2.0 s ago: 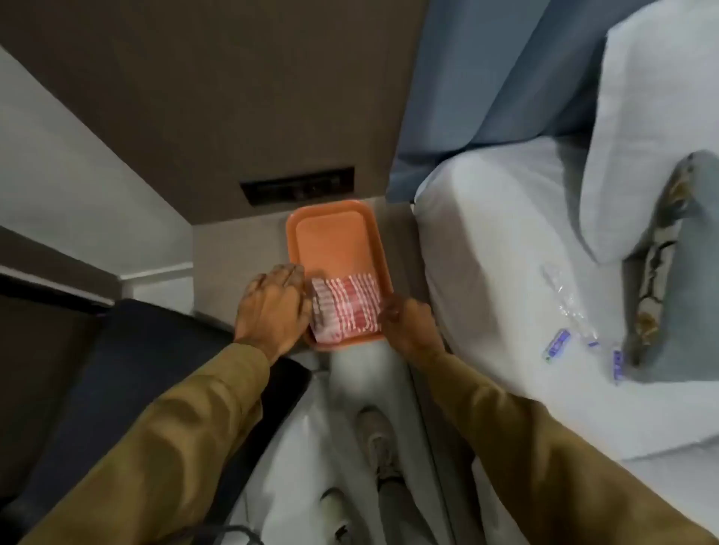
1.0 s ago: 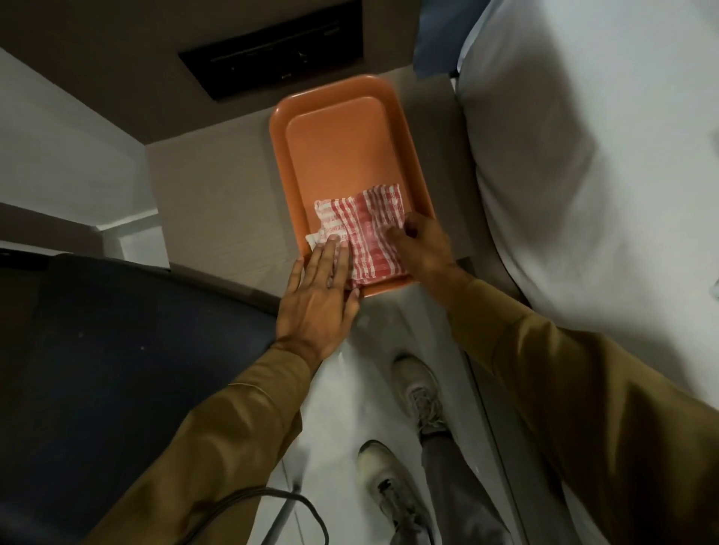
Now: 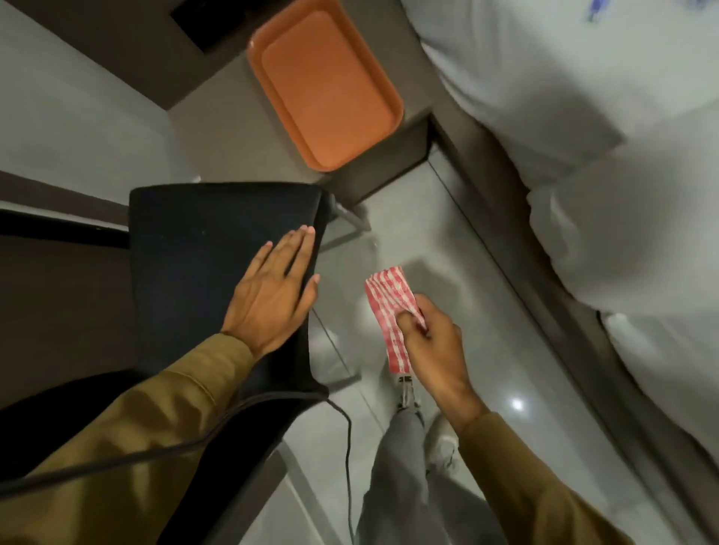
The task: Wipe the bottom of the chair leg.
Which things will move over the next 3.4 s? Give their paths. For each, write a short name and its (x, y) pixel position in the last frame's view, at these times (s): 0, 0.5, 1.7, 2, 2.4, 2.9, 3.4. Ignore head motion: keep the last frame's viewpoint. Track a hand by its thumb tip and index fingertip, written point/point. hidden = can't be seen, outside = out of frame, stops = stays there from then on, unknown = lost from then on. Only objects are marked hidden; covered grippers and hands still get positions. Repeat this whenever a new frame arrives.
red and white checked cloth: (393, 312) (373, 384) (342, 376) (333, 384) (344, 374) (335, 381) (333, 382)
left hand: (316, 274)/(306, 229) (335, 333)/(333, 291) (327, 320)/(309, 281) (325, 320)/(310, 281) (321, 318)/(302, 280) stops
right hand: (401, 311)/(393, 297) (382, 384)/(377, 374) (347, 385)/(342, 380) (334, 401)/(327, 387) (349, 385)/(345, 378) (337, 398)/(339, 382) (339, 400)/(333, 388)

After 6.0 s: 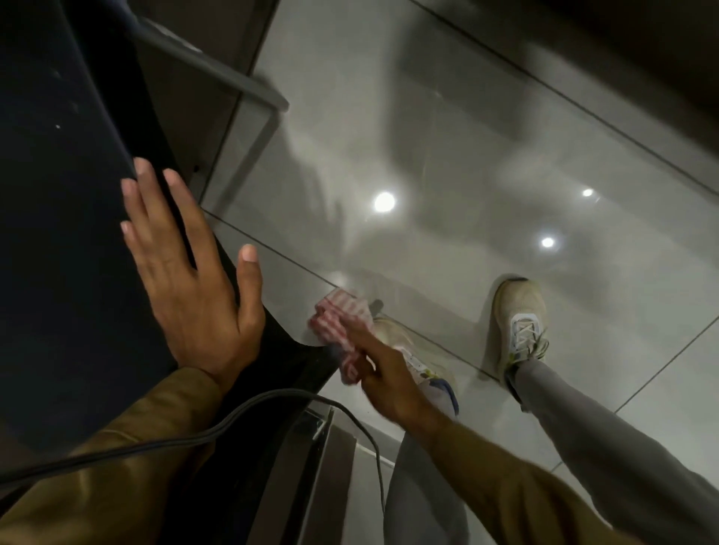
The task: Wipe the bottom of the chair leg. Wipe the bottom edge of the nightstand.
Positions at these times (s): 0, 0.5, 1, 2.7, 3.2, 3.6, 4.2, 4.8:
red and white checked cloth: (340, 325) (339, 319) (337, 313) (222, 49) outside (225, 60) outside (166, 9)
left hand: (235, 239)/(156, 180) (236, 238)/(152, 183) (220, 222)/(124, 158) outside outside outside outside outside

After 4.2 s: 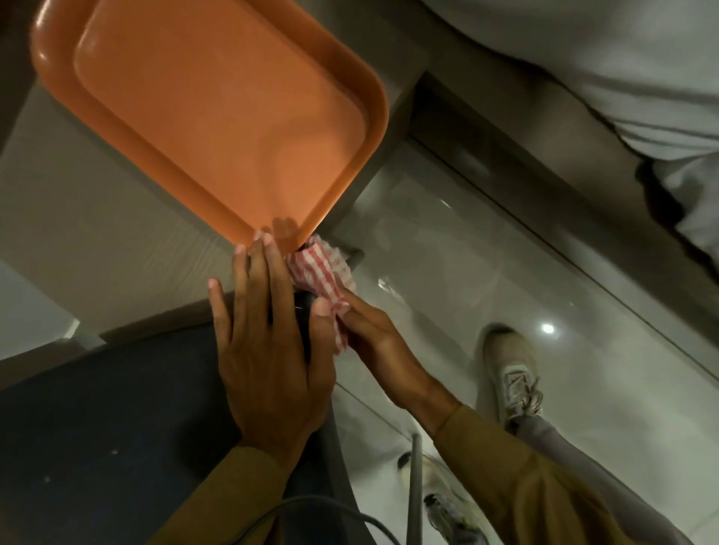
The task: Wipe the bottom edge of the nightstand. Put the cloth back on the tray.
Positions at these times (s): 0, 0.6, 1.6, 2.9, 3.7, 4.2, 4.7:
red and white checked cloth: (322, 276) (328, 268) (323, 268) (377, 268) (266, 143) (224, 104) (286, 154)
left hand: (314, 297)/(263, 242) (315, 299)/(269, 247) (320, 297)/(260, 244) (249, 273)/(229, 239) (244, 192)/(136, 184) (222, 188)/(188, 151) (321, 212)/(227, 163)
right hand: (341, 306)/(328, 283) (337, 288)/(319, 293) (338, 295)/(320, 277) (429, 282)/(373, 274) (292, 39)/(298, 14) (260, 1)/outside (334, 144)/(320, 101)

